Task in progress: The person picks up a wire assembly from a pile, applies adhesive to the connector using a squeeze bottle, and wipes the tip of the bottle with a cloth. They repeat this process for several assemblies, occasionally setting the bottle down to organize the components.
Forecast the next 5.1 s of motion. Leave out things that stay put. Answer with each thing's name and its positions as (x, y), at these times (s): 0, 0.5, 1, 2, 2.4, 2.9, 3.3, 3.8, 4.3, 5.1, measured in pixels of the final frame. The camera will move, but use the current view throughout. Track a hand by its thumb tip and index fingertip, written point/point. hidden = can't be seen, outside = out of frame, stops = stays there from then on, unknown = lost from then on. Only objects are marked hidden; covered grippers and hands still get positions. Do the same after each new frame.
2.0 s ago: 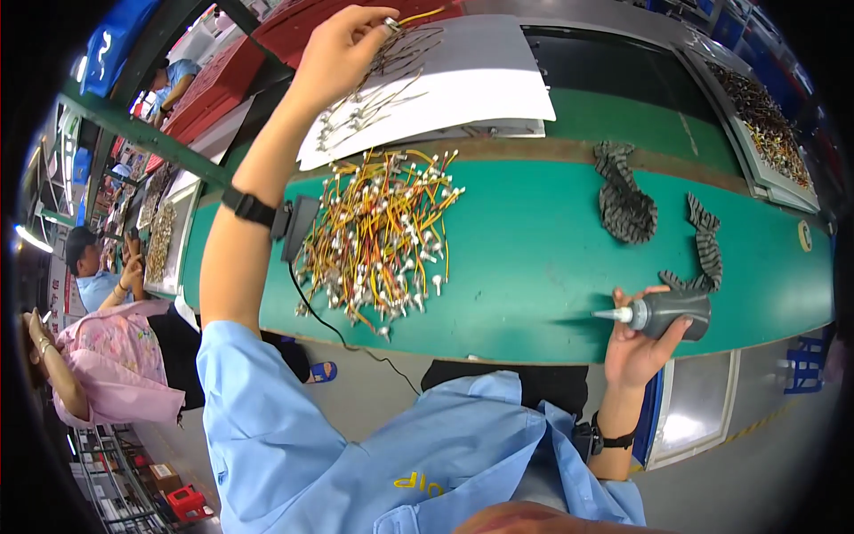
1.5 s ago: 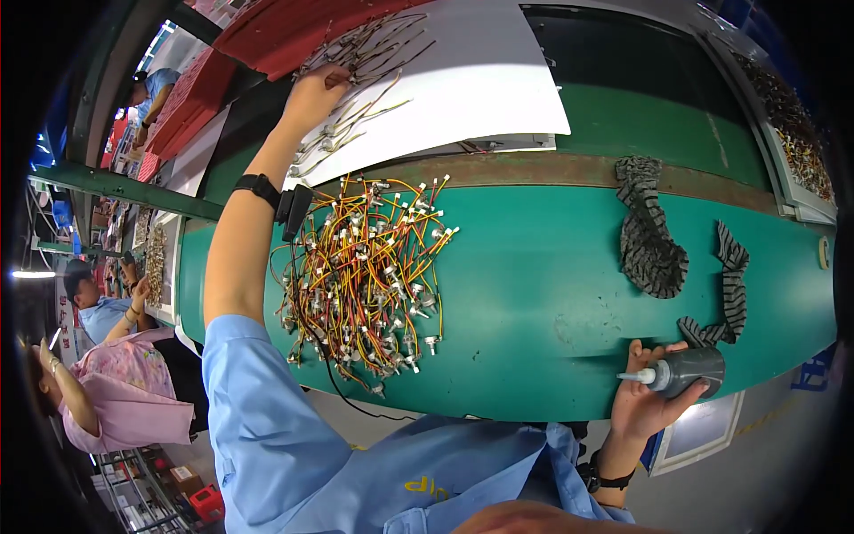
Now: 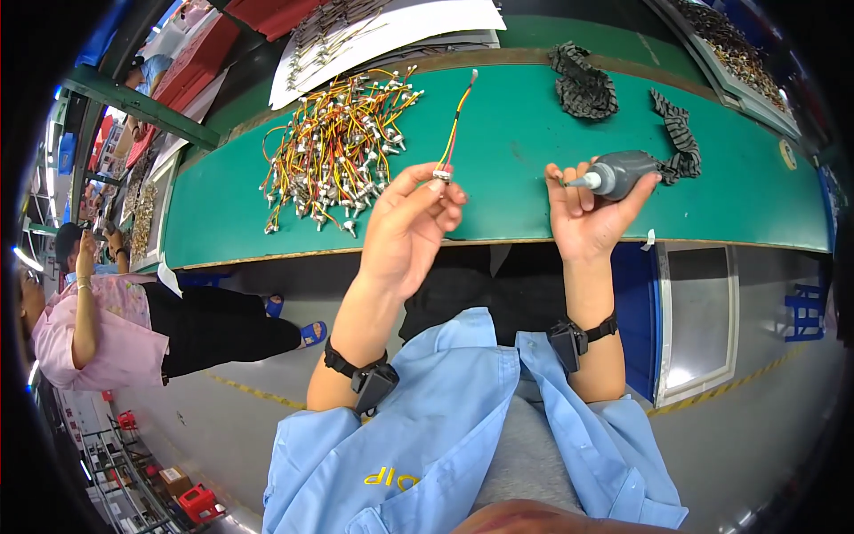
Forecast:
dark squeeze bottle with nozzle: (619, 175) (587, 171) (547, 158) (552, 157) (560, 166) (561, 157) stops
long gray striped cloth: (681, 138) (681, 138) (681, 138) (549, 115) (570, 139) (601, 175) (615, 185) (607, 195) (607, 186) (607, 188)
red and yellow wire assembly: (455, 123) (418, 146) (419, 110) (501, 94) (507, 94) (507, 98) (514, 94) (518, 91) (518, 90) (528, 93)
left hand: (439, 182)/(447, 166) (446, 199)/(449, 181) (453, 144)/(451, 132) (523, 125)/(524, 117) (527, 132)/(526, 121) (528, 126)/(525, 117) (532, 134)/(529, 124) (535, 132)/(532, 122) (537, 134)/(534, 124) (545, 140)/(539, 128)
right hand: (662, 181)/(597, 171) (616, 153)/(571, 163) (578, 177)/(532, 196) (572, 132)/(571, 107) (570, 135)/(575, 125) (561, 113)/(601, 118) (572, 137)/(604, 129) (582, 137)/(609, 140) (585, 134)/(609, 135) (584, 118)/(596, 143)

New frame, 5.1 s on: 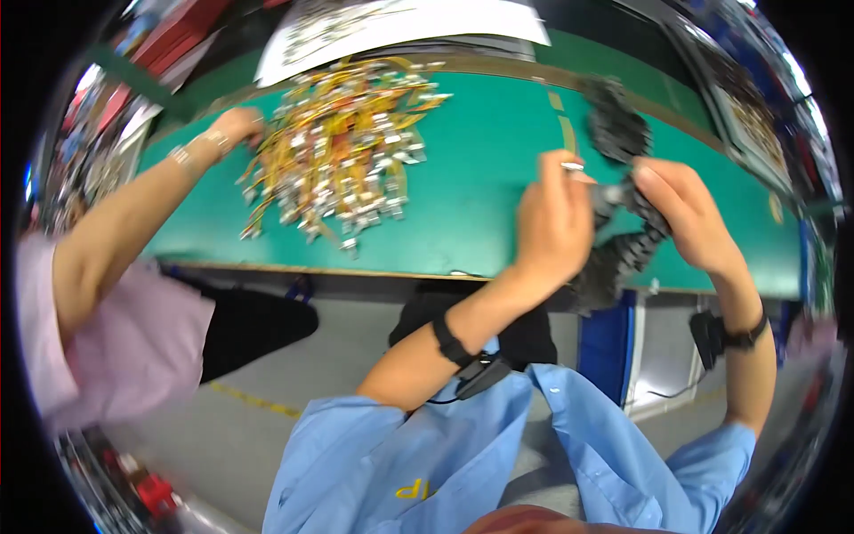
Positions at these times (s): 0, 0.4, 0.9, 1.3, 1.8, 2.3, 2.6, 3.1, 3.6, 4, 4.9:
dark squeeze bottle with nozzle: (600, 204) (591, 211) (583, 208) (595, 203) (616, 221) (599, 211) (656, 279) (656, 320) (650, 315) (653, 318) (655, 331)
long gray striped cloth: (634, 244) (624, 221) (665, 201) stops
red and yellow wire assembly: (564, 123) (552, 121) (521, 121) (444, 136) (466, 157) (502, 189) (505, 208) (507, 225) (505, 228) (502, 223) (528, 215)
left hand: (577, 180)/(572, 165) (565, 174)/(563, 162) (528, 181)/(528, 167) (450, 206)/(457, 183) (475, 229)/(479, 203) (505, 269)/(511, 246) (503, 274)/(508, 241) (507, 305)/(510, 267) (510, 316)/(507, 279) (510, 311)/(513, 278) (511, 306)/(529, 274)
right hand: (636, 177)/(634, 199) (650, 141)/(650, 158) (657, 257)/(613, 256) (622, 217)/(575, 200) (653, 230)/(585, 208) (586, 242)/(530, 205) (638, 324)/(621, 227) (671, 391)/(661, 271) (669, 379)/(645, 271) (668, 377)/(649, 276) (655, 410)/(656, 297)

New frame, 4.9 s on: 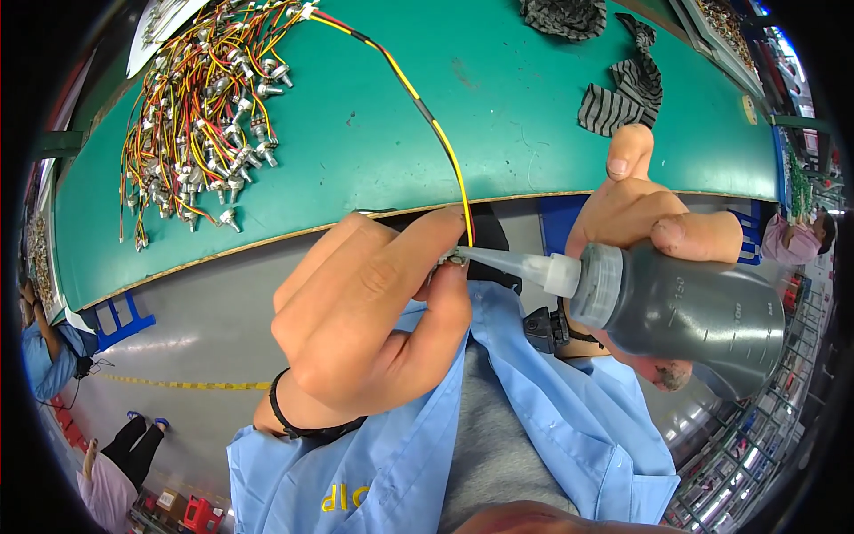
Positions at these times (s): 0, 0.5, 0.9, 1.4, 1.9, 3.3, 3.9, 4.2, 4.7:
dark squeeze bottle with nozzle: (678, 307) (677, 310) (676, 309) (678, 307) (676, 303) (683, 302) (683, 303) (702, 246) (690, 167)
red and yellow wire assembly: (426, 113) (439, 109) (439, 116) (435, 128) (434, 129) (459, 156) (463, 159) (475, 163) outside
left hand: (427, 258)/(441, 208) (433, 257)/(443, 216) (438, 260)/(450, 220) (442, 261)/(452, 216) (441, 260)/(453, 220) (452, 272)/(453, 218) (450, 279)/(448, 224) (445, 277)/(448, 208) (268, 32)/outside
right hand: (664, 404)/(673, 237) (656, 400)/(676, 233) (657, 398)/(677, 233) (653, 408)/(682, 232) (664, 411)/(682, 240) (670, 405)/(686, 236) (665, 409)/(671, 240) (698, 336)/(682, 187) (726, 215)/(668, 146)

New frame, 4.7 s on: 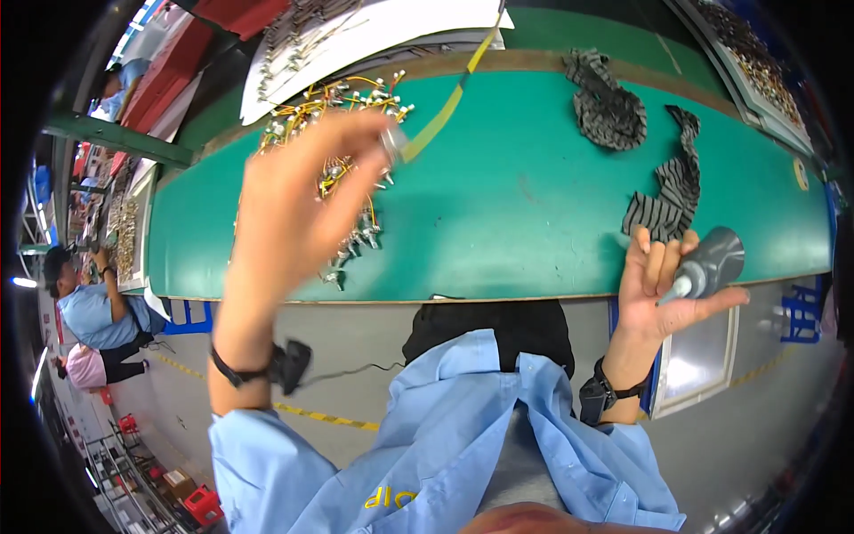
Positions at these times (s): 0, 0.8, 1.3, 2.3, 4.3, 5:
dark squeeze bottle with nozzle: (707, 264) (711, 249) (705, 255) (656, 265) (675, 380) (674, 385)
red and yellow wire assembly: (458, 91) (337, 17) hidden hidden hidden hidden
red and yellow wire assembly: hidden hidden hidden (391, 198) (575, 253) (575, 247)
left hand: (371, 160)/(381, 120) (311, 29)/(316, 19) (324, 126)/(316, 117) (404, 236)/(390, 232) (520, 350)/(526, 333) (527, 347)/(531, 328)
right hand: (747, 305)/(692, 245) (743, 271)/(697, 220) (745, 285)/(695, 234) (698, 273)/(639, 252) (680, 445)/(676, 333) (680, 448)/(679, 340)

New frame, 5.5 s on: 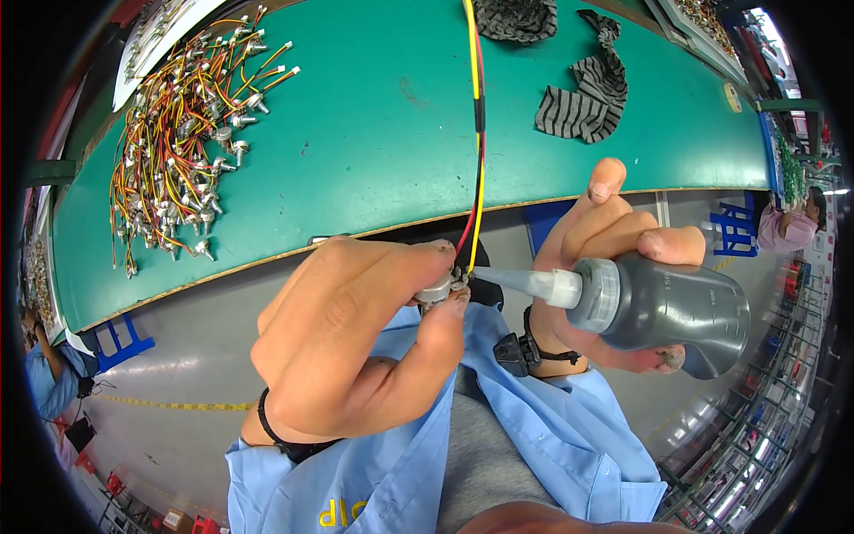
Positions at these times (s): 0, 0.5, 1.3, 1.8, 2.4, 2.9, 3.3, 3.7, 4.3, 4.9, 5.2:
dark squeeze bottle with nozzle: (654, 303) (658, 302) (657, 304) (656, 302) (657, 301) (657, 301) (657, 301) (655, 300) (671, 261) (659, 230) (650, 290)
red and yellow wire assembly: (480, 127) (480, 133) (479, 141) (486, 157) (486, 160) (490, 165) (488, 167) (486, 166) (504, 166) (510, 147) (536, 156)

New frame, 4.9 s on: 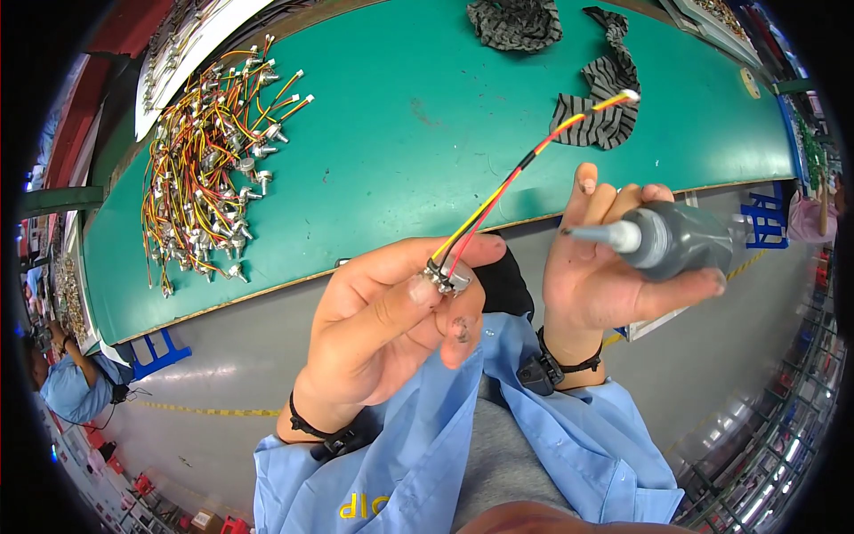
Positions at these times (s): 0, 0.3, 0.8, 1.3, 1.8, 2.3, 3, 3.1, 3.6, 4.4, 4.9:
dark squeeze bottle with nozzle: (677, 240) (661, 310) (647, 334) (639, 216) (622, 180) (620, 179) (596, 154) (574, 147) (564, 162) (574, 199) (454, 165)
red and yellow wire assembly: (514, 174) (538, 183) (506, 186) (262, 48) (211, 4) (221, 9) hidden hidden hidden hidden hidden
red and yellow wire assembly: hidden hidden hidden hidden hidden hidden hidden hidden (283, 123) (459, 158) (387, 142)
left hand: (424, 272)/(488, 237) (419, 295)/(508, 268) (403, 312)/(516, 292) (196, 132)/(210, 87) (180, 26)/(181, 14) (192, 36)/(192, 27) (248, 147)/(242, 129) (263, 155)/(257, 139) (291, 145)/(282, 135) (430, 263)/(437, 229) (429, 275)/(424, 239)
right hand: (717, 290)/(655, 190) (692, 408)/(649, 237) (662, 444)/(640, 265) (694, 252)/(650, 169) (655, 198)/(612, 139) (657, 199)/(606, 142) (664, 172)/(568, 132) (646, 158)/(552, 139) (620, 156)/(539, 161) (675, 225)/(520, 170) (510, 162)/(416, 137)

